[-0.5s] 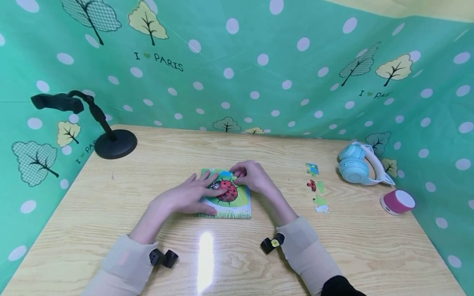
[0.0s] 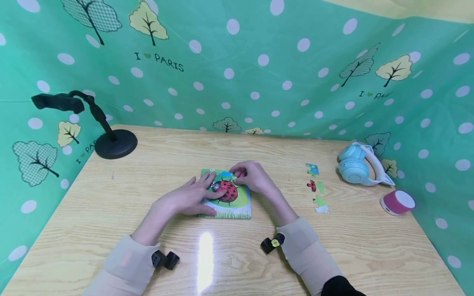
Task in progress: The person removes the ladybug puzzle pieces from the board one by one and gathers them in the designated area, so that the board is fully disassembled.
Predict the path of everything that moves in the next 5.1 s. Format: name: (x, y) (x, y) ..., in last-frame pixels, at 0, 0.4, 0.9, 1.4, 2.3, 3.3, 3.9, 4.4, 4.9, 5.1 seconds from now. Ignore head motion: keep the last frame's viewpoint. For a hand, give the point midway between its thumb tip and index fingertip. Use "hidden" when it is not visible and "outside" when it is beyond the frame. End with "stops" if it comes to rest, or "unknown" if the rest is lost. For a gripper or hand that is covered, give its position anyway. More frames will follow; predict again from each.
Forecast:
blue and green puzzle piece with red edge: (226, 175) (228, 174) (233, 172) (257, 159) (286, 165) stops
right hand: (229, 178) (230, 176) (237, 173) (261, 161) (291, 165) (294, 164) (286, 150) (262, 153) (233, 173) (228, 178)

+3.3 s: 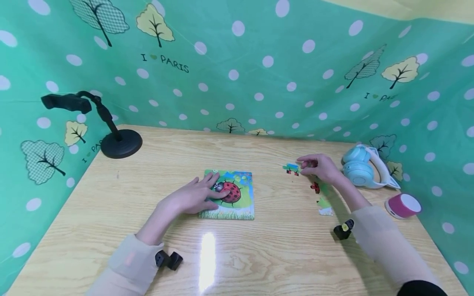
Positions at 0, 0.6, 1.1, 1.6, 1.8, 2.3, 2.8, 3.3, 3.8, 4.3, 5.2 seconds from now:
right hand: (298, 166) (290, 152) (266, 155) (237, 174) (231, 179) (226, 188) stops

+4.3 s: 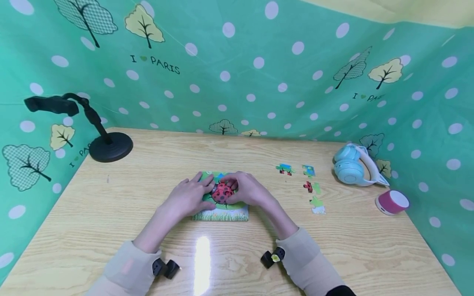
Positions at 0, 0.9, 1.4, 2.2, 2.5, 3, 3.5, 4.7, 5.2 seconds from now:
red black-spotted puzzle piece: (222, 192) (223, 191) (223, 191) (223, 191) (223, 190) (231, 185) (256, 182) (287, 181) (287, 182)
right hand: (220, 193) (221, 192) (220, 193) (220, 192) (220, 191) (230, 186) (255, 183) (288, 182) (288, 182)

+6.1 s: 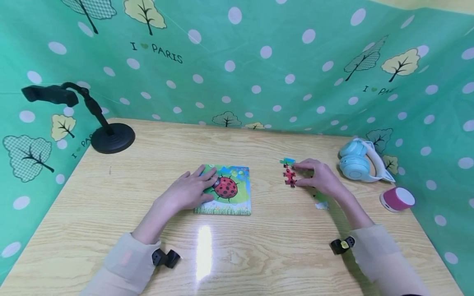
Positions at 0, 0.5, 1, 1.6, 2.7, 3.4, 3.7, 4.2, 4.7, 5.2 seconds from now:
green and white puzzle piece with ladybug legs: (224, 203) (224, 203) (224, 203) (224, 203) (224, 203) (224, 203) (225, 201) (225, 200) (233, 200) (256, 198)
right hand: (293, 175) (288, 164) (254, 161) (226, 183) (219, 205) (219, 205) (219, 205) (219, 205) (226, 203) (253, 199)

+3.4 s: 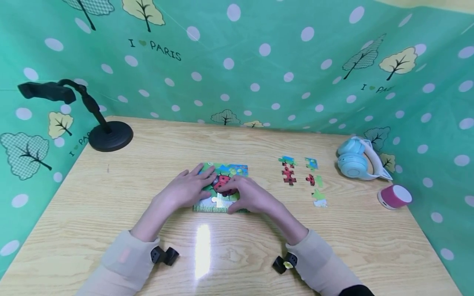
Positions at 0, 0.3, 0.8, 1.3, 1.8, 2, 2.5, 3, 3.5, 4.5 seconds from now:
green and white puzzle piece with ladybug legs: (223, 201) (224, 199) (224, 198) (232, 198) (255, 196) (266, 195) (290, 196) (295, 197) stops
right hand: (218, 203) (218, 203) (218, 203) (225, 201) (252, 196) (264, 196) (289, 194) (294, 196) (293, 188) (260, 157)

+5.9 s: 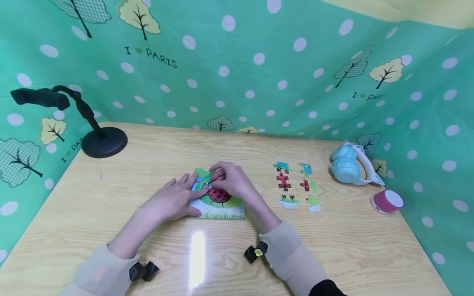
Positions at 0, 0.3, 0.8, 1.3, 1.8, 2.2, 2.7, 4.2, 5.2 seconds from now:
green corner puzzle piece with ladybug antennae: (204, 175) (204, 175) (203, 175) (204, 175) (203, 175) (204, 176) (205, 176) (228, 171) (263, 168)
right hand: (206, 179) (205, 180) (205, 180) (205, 179) (205, 178) (205, 179) (206, 179) (230, 172) (264, 168)

